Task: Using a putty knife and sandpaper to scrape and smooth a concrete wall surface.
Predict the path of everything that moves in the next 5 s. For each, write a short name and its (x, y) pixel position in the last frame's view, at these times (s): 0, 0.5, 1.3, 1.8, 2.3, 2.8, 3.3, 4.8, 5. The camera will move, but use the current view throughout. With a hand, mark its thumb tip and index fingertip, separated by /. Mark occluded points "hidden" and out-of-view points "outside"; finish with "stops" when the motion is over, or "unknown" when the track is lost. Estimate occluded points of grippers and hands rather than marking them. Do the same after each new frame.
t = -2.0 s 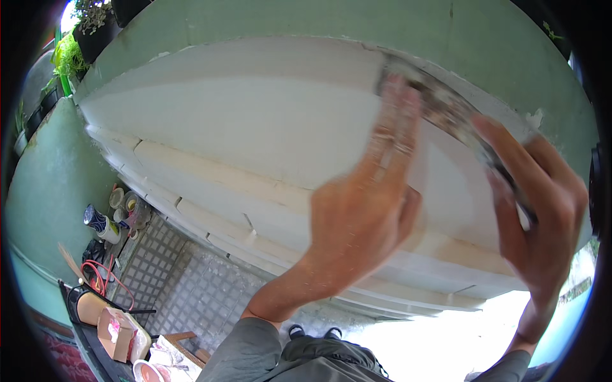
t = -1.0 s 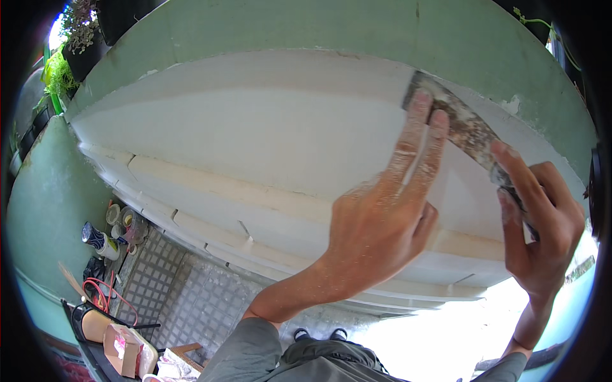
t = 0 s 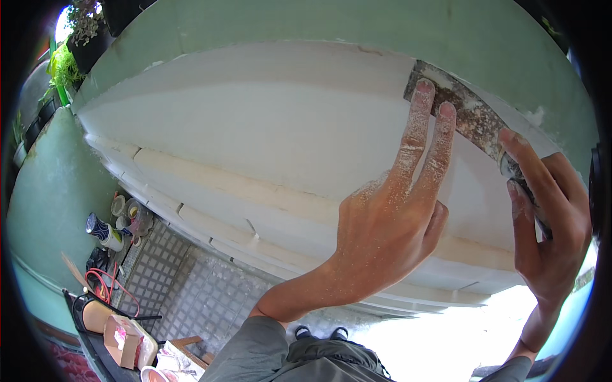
putty knife with black handle: (495, 145) (452, 121) (322, 243) (150, 253) (217, 210) (218, 203) stops
rolled white sandpaper: hidden hidden (327, 289) (361, 271) (479, 160) (392, 118) (414, 125) (440, 133) (422, 134)
left hand: (418, 199)/(441, 110) (365, 184)/(376, 86) (310, 231)/(334, 233) (128, 248)/(155, 252) (227, 209)/(236, 207) (228, 202)/(241, 201) (225, 204)/(235, 210) (224, 203)/(235, 197) (227, 207)/(234, 203)
right hand: (528, 193)/(508, 141) (493, 167)/(458, 112) (427, 326)/(446, 291) (355, 282)/(367, 242) (446, 153)/(492, 130) (369, 130)/(389, 86) (380, 134)/(395, 86) (369, 143)/(381, 87) (414, 162)/(428, 112)

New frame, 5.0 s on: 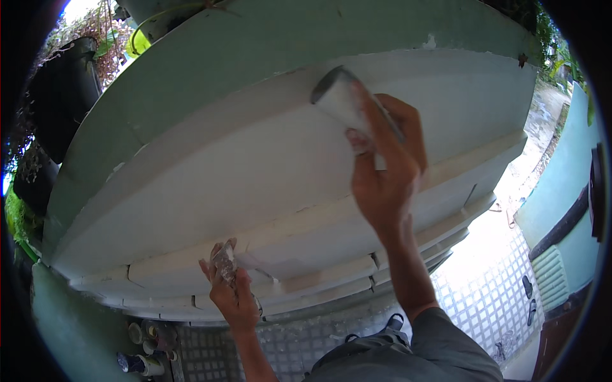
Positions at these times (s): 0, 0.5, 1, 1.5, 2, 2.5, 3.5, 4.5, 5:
putty knife with black handle: (229, 271) (229, 274) (225, 276) (227, 278) (271, 319) (372, 316) (464, 321) (346, 343) (279, 338)
rolled white sandpaper: (356, 110) (309, 105) (306, 94) (363, 86) (320, 294) (382, 343) (371, 373) outside outside
left hand: (237, 268)/(240, 263) (238, 269)/(247, 282) (233, 268)/(245, 278) (232, 270)/(243, 278) (277, 314)/(265, 287) (367, 306)/(370, 311) (370, 366)/(355, 363) outside outside
right hand: (361, 133)/(351, 92) (305, 139)/(292, 133) (305, 126)/(298, 111) (378, 91)/(363, 88) (339, 286)/(327, 278) (372, 330)/(370, 321) (460, 329)/(463, 329) (376, 346)/(384, 343) (283, 345)/(287, 341)

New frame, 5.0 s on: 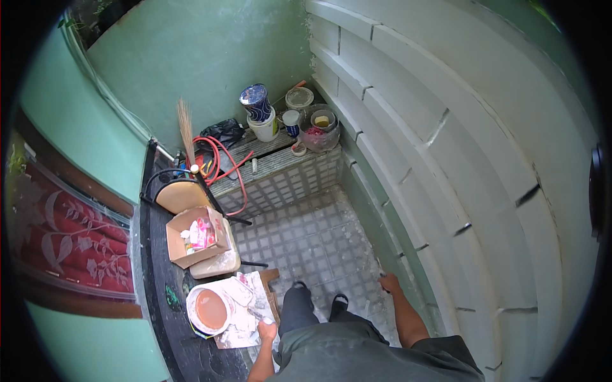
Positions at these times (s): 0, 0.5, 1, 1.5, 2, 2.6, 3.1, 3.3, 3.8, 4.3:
putty knife with black handle: (382, 274) (357, 244) (332, 213) (336, 62) (345, 37) (347, 34) (346, 32) (345, 32) stops
rolled white sandpaper: (268, 322) (256, 262) (277, 202) (317, 78) (337, 48) (342, 47) stops
left hand: (270, 323)/(267, 322) (259, 265)/(258, 263) (278, 204)/(281, 200) (320, 81)/(322, 63) (340, 51)/(338, 28) (345, 50)/(341, 27) stops
right hand: (376, 280)/(380, 282) (340, 274)/(346, 281) (326, 216)/(333, 218) (338, 73)/(341, 60) (348, 46)/(349, 36) (349, 42)/(347, 32) (346, 38)/(344, 28) (345, 38)/(343, 30) (339, 37)/(339, 28) (339, 39)/(337, 30)

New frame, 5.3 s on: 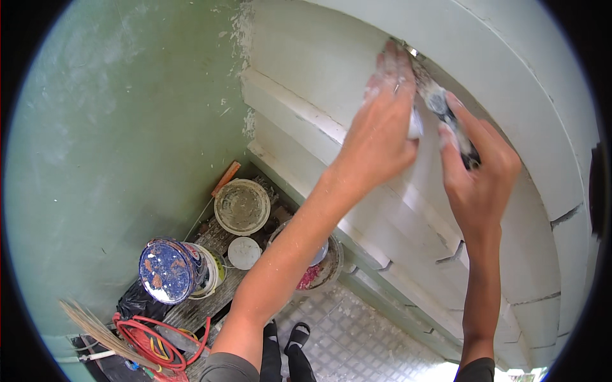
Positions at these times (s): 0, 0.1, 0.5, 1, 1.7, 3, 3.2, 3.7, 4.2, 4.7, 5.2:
putty knife with black handle: (433, 96) (416, 81) (428, 92) (421, 78) (435, 104) (429, 211) (423, 244) (448, 232) (401, 185) stops
rolled white sandpaper: (414, 124) (400, 108) (406, 116) (400, 101) (419, 128) (345, 69) (374, 62) (385, 58) (385, 50) (365, 41) (385, 47)
left hand: (404, 122)/(400, 54) (399, 118)/(391, 49) (395, 118)/(394, 48) (393, 114)/(389, 47) (408, 127)/(405, 61) (322, 51)/(317, 52) (370, 41)/(333, 39) (377, 42)/(351, 26) (427, 80)/(347, 26) (433, 84)/(362, 37) (422, 73)/(355, 31)
right hand: (449, 132)/(447, 94) (439, 125)/(436, 88) (439, 128)/(441, 92) (441, 120)/(440, 83) (448, 139)/(449, 106) (433, 243)/(440, 220) (424, 273)/(434, 251) (441, 255)/(451, 229) (416, 215)/(409, 181) stops

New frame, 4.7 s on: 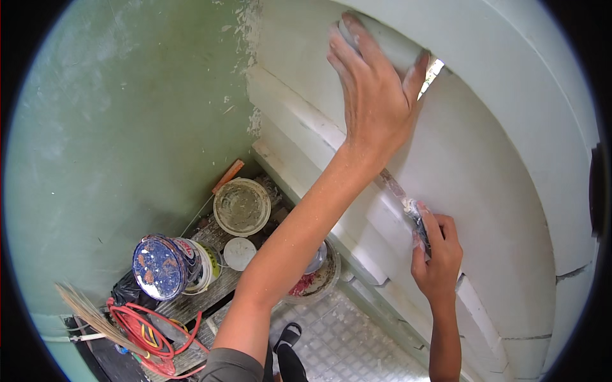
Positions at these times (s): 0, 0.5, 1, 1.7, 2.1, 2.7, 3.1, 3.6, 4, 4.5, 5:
putty knife with black handle: (408, 204) (410, 208) (409, 207) (415, 211) (416, 208) (416, 208) (414, 208) (415, 216) (446, 206) (495, 183) (492, 181)
rolled white sandpaper: (385, 46) (407, 55) (382, 37) (388, 42) (353, 23) (392, 40) (381, 62) (396, 143) (302, 233) (365, 246) (437, 256)
left hand: (457, 104)/(382, 41) (446, 89)/(375, 34) (439, 89)/(363, 33) (412, 58)/(341, 18) (390, 33)/(321, 11) (439, 76)/(366, 27) (430, 88)/(356, 41) (420, 174)/(362, 104) (275, 203)/(314, 224) (443, 205)/(461, 126) (442, 207)/(457, 117)
right hand: (424, 240)/(421, 208) (423, 243)/(422, 207) (421, 242)/(421, 209) (426, 242)/(427, 212) (425, 241)/(426, 209) (425, 241)/(427, 209) (424, 241)/(427, 209) (420, 239)/(425, 210) (445, 238)/(460, 221) (499, 226)/(508, 178) (497, 223)/(504, 171)

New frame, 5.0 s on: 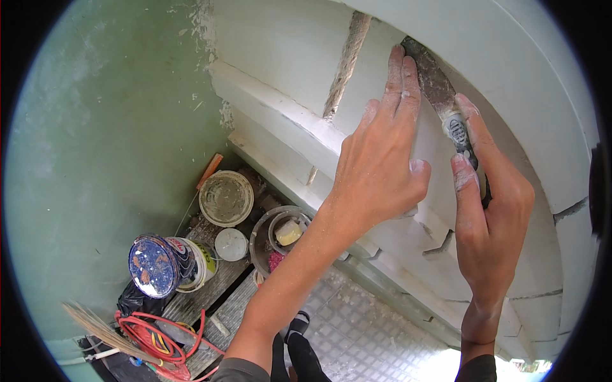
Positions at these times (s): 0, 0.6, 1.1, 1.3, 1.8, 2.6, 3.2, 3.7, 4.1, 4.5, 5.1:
putty knife with black handle: (452, 119) (449, 116) (441, 95) (453, 121) (461, 120) (476, 138) (475, 146) (471, 155) (487, 160) (463, 125) (465, 135)
left hand: (406, 158)/(401, 63) (413, 162)/(397, 63) (411, 151)/(391, 60) (415, 164)/(398, 70) (423, 165)/(411, 66) (425, 189)/(426, 84) (424, 202)/(434, 102) (425, 200)/(436, 99) (431, 202)/(450, 104) (415, 169)/(419, 75) (420, 181)/(431, 87)
right hand: (467, 162)/(461, 104) (464, 161)/(460, 102) (462, 140)/(453, 88) (467, 168)/(464, 111) (478, 158)/(474, 106) (487, 182)/(485, 126) (486, 190)/(487, 131) (484, 199)/(488, 141) (494, 200)/(498, 149) (472, 162)/(471, 105) (477, 172)/(478, 119)

